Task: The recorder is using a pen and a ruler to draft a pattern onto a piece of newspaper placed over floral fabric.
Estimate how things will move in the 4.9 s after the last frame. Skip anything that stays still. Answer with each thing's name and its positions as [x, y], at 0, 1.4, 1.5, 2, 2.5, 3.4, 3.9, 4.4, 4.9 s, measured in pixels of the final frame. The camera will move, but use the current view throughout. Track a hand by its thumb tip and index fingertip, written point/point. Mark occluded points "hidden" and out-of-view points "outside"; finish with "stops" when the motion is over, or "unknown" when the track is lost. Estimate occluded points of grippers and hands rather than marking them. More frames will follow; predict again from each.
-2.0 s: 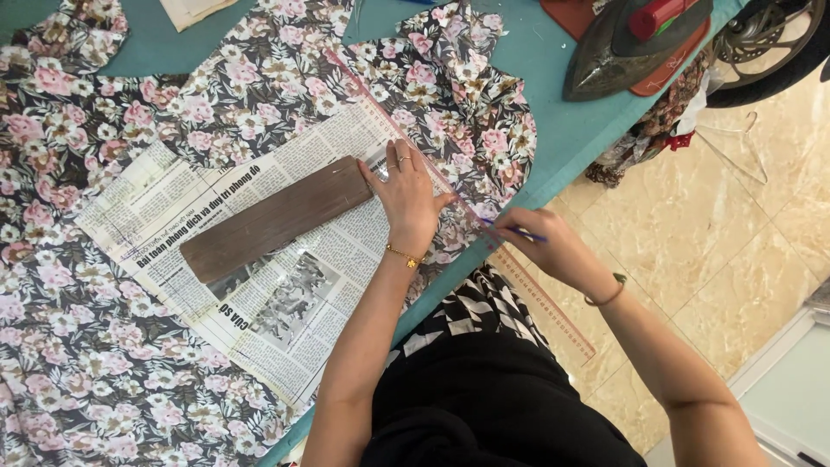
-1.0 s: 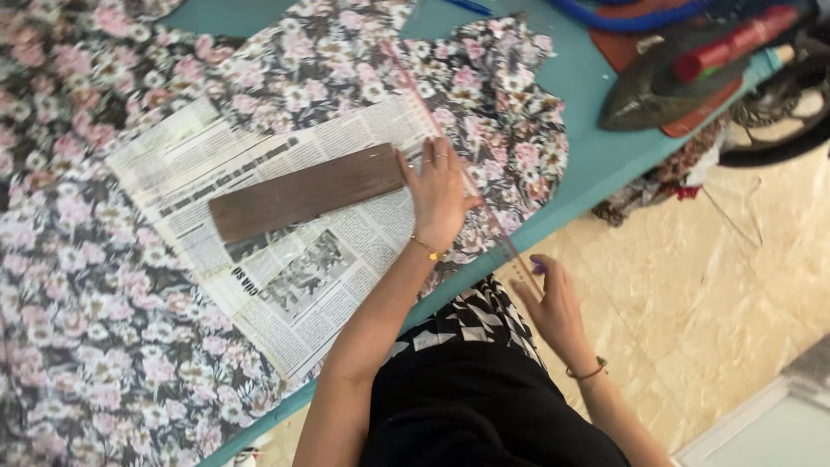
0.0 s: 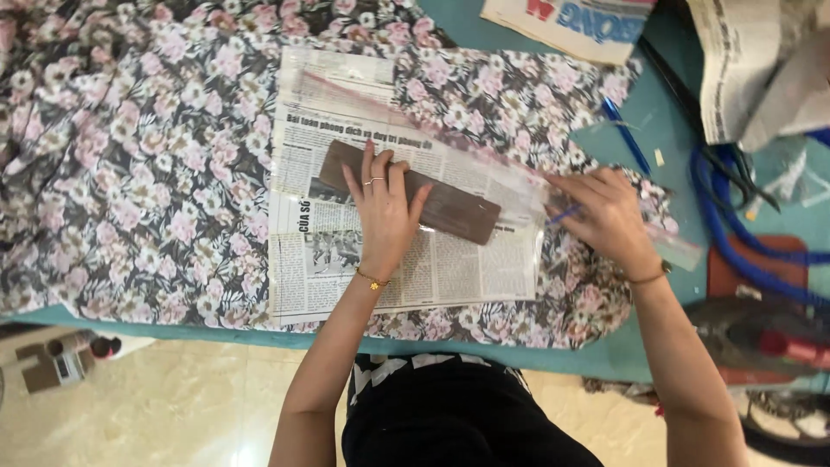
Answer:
clear ruler with red markings: [499, 169] [481, 175] stops
slim blue pen: [565, 214] [580, 211] [579, 210] [581, 208] [581, 210] [586, 197] [588, 172] [585, 189] [529, 173]
left hand: [430, 184]/[407, 168] [436, 181]/[407, 157] [436, 181]/[406, 157] [436, 179]/[407, 158] [438, 179]/[408, 161] [434, 173]/[408, 159] [487, 220]/[453, 186] stops
right hand: [551, 210]/[551, 177] [570, 216]/[568, 187] [568, 214]/[568, 186] [568, 211]/[569, 184] [569, 214]/[568, 187] [579, 200]/[574, 178] [587, 162]/[570, 154] [575, 194]/[570, 180] [530, 176]/[521, 167]

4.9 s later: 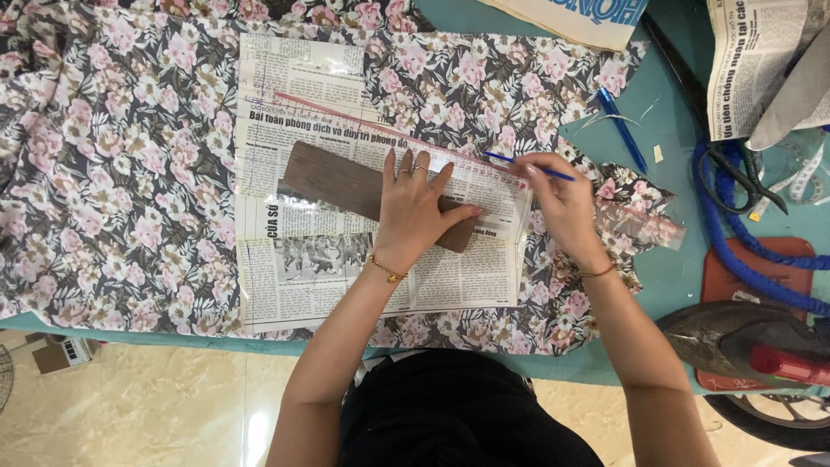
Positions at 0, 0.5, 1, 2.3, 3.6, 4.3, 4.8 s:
slim blue pen: [529, 166] [453, 141] [458, 148] [567, 173] [499, 146] [554, 170] [413, 111]
left hand: [480, 215]/[446, 169] [480, 217]/[448, 172] [481, 214]/[449, 169] [496, 223]/[466, 172] stops
right hand: [530, 169]/[522, 159] [458, 140]/[445, 135] [462, 153]/[452, 149] [560, 176]/[555, 170] [493, 158]/[510, 165] [550, 175]/[541, 170] [408, 122]/[422, 128]

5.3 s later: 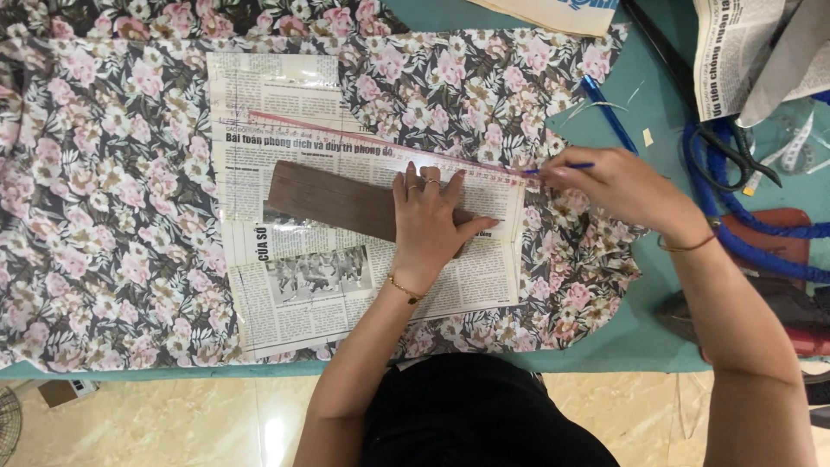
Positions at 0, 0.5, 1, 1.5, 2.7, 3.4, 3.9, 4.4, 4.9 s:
clear ruler with red markings: [466, 173] [470, 173] [468, 173] [478, 171] [486, 174] [496, 174] [424, 192] [410, 304] [481, 331]
slim blue pen: [558, 169] [440, 132] [502, 150] [408, 119] [594, 153] [602, 181] [594, 301] [494, 407] [504, 391]
left hand: [496, 224]/[455, 174] [498, 224]/[457, 173] [477, 214]/[427, 174] [472, 211]/[422, 172] [456, 220]/[441, 190] [471, 324]/[470, 299] [429, 345]/[435, 318] [407, 313]/[421, 315] [495, 260]/[499, 215]
right hand: [551, 173]/[542, 172] [437, 149]/[457, 155] [494, 149]/[491, 158] [402, 113]/[405, 132] [550, 207]/[576, 180] [573, 203]/[583, 196] [567, 304]/[568, 307] [458, 399]/[470, 410] [479, 381]/[488, 397]

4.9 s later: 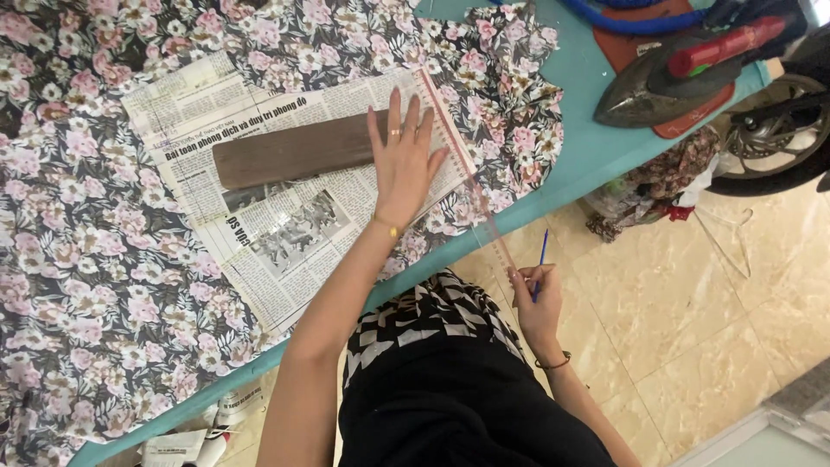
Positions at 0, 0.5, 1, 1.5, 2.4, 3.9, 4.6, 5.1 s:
clear ruler with red markings: [481, 219] [487, 214] [486, 213] [485, 216] [481, 212] [484, 213] [488, 217] [494, 208]
slim blue pen: [541, 265] [538, 253] [557, 245] [539, 216] [516, 193] [520, 195] [573, 229] [535, 250]
left hand: [449, 148]/[427, 110] [449, 136]/[424, 95] [449, 140]/[425, 96] [457, 157]/[419, 101] [463, 181]/[422, 97] [464, 185]/[424, 99] [469, 183]/[427, 97] [475, 158]/[430, 94]
right hand: [514, 271]/[531, 280] [513, 264]/[529, 268] [530, 253]/[542, 251] [560, 214]/[536, 212] [499, 183]/[505, 191] [502, 187]/[509, 195] [551, 214]/[550, 216] [525, 248]/[524, 240]

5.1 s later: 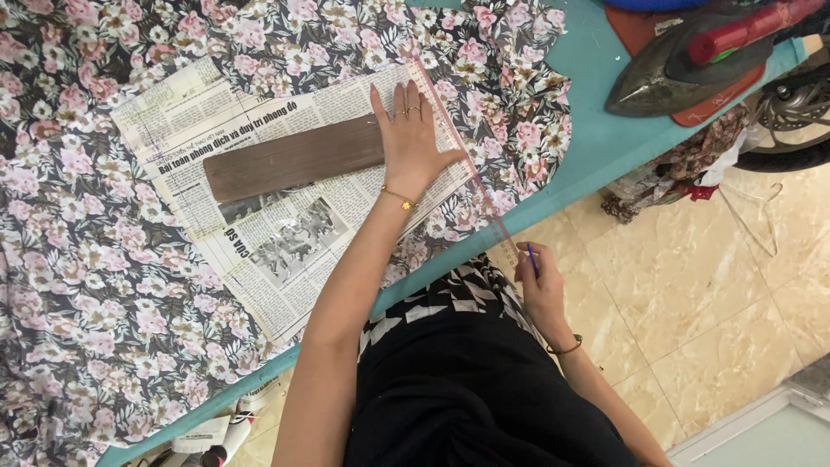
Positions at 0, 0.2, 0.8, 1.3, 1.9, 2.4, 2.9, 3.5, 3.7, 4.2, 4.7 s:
left hand: [466, 163]/[416, 97] [442, 137]/[415, 94] [435, 131]/[420, 89] stops

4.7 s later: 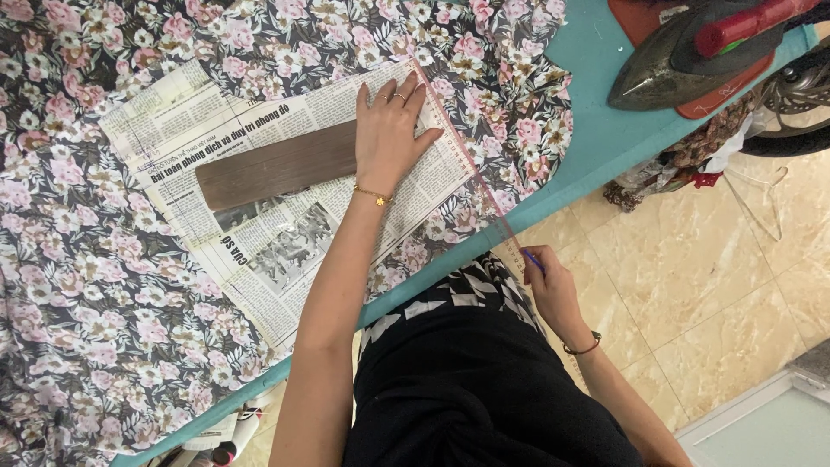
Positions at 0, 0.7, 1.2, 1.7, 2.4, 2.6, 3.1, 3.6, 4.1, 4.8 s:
clear ruler with red markings: [494, 218] [493, 217] [493, 216] [493, 217] [496, 216] [497, 216] [496, 215] [491, 214] [492, 214] [456, 194]
slim blue pen: [533, 259] [532, 258] [532, 258] [532, 258] [533, 258] [533, 259] [532, 259] [532, 258] [533, 258] [529, 278]

